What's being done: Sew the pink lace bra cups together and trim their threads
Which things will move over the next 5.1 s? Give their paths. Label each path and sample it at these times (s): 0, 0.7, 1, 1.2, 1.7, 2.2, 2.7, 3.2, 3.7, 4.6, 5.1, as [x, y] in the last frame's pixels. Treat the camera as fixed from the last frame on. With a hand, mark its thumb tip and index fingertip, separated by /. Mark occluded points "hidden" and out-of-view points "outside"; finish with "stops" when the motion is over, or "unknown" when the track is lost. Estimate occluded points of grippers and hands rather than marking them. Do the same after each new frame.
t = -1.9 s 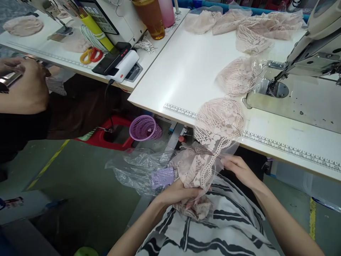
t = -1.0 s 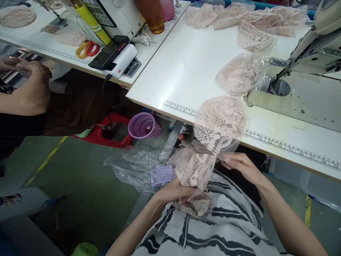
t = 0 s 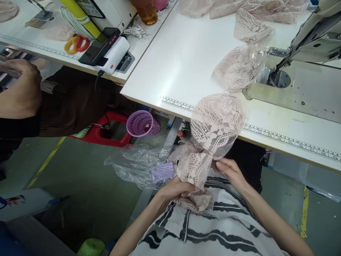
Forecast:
green-handled thread snips: [215, 165] [215, 163] [215, 163] [214, 163] [221, 162] [206, 181] [210, 170] [211, 172] [214, 176] [211, 177] [220, 174]
chain of pink lace bra cups: [211, 137] [211, 137] [211, 137] [212, 136] [213, 134] [206, 135] [212, 143] [212, 143] [213, 143] [187, 186] [191, 190]
right hand: [193, 161]/[190, 167] [195, 158]/[201, 170] [193, 158]/[201, 170] [192, 158]/[197, 169] [191, 167]/[185, 160] [170, 189]/[165, 179] [188, 171]/[180, 174] [187, 167]/[173, 169] [189, 171]/[184, 181] [174, 185]/[178, 186] [180, 186]/[180, 185]

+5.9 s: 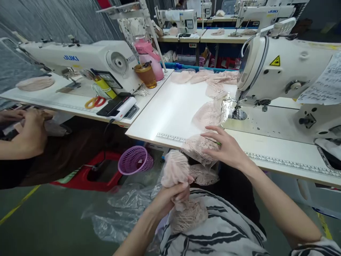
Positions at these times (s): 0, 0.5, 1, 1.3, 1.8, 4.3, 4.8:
green-handled thread snips: [216, 144] [197, 210] [196, 228] [212, 174] [206, 176] [212, 174] [181, 234]
chain of pink lace bra cups: [197, 149] [195, 165] [200, 164] [203, 155] [203, 156] [185, 195] [199, 160]
right hand: [180, 150]/[178, 137] [177, 209]/[165, 212] [169, 253]/[156, 235] [203, 178]/[192, 176] [188, 178]/[179, 179] [191, 169]/[180, 160] [159, 248]/[142, 249]

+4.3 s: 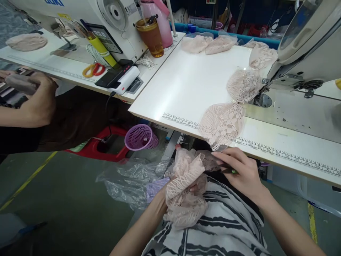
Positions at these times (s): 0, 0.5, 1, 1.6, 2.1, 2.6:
green-handled thread snips: [228, 169] [187, 224] [218, 193] [198, 152] [198, 154] [197, 157]
chain of pink lace bra cups: [189, 181] [212, 152] [188, 163] [183, 169] stops
right hand: [202, 160]/[190, 149] [164, 234]/[146, 234] [193, 196]/[175, 186] [179, 154]/[170, 151] [179, 156]/[179, 165] [178, 158]/[184, 170]

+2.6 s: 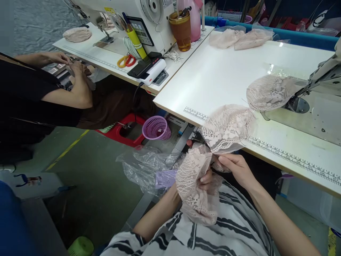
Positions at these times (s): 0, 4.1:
green-handled thread snips: [217, 158] [275, 198]
right hand: [196, 156]/[200, 169] [232, 187]/[226, 176]

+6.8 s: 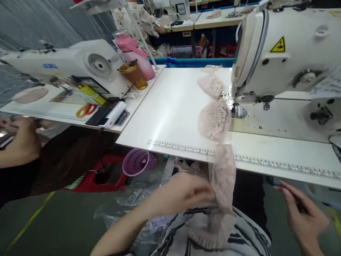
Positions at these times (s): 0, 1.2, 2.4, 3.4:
green-handled thread snips: hidden [212, 189] [217, 172] [192, 242]
chain of pink lace bra cups: [220, 146] [208, 149] [206, 147] [204, 173]
left hand: [188, 199]/[189, 200] [189, 191]/[188, 204] unknown

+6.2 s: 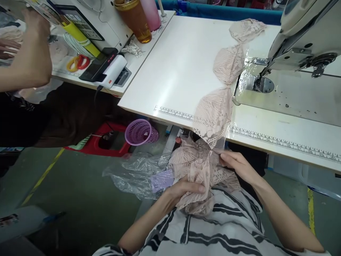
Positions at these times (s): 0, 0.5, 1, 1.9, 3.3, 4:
green-handled thread snips: [218, 154] [216, 156] [201, 199] [216, 152] [207, 154] [205, 154]
chain of pink lace bra cups: [213, 124] [214, 132] [214, 140] [210, 123] [204, 124] [203, 123]
right hand: [197, 153]/[189, 157] [194, 155]/[185, 150] [181, 186]/[170, 188] [195, 152]/[187, 153] [187, 154]/[196, 166] [186, 155]/[180, 157]

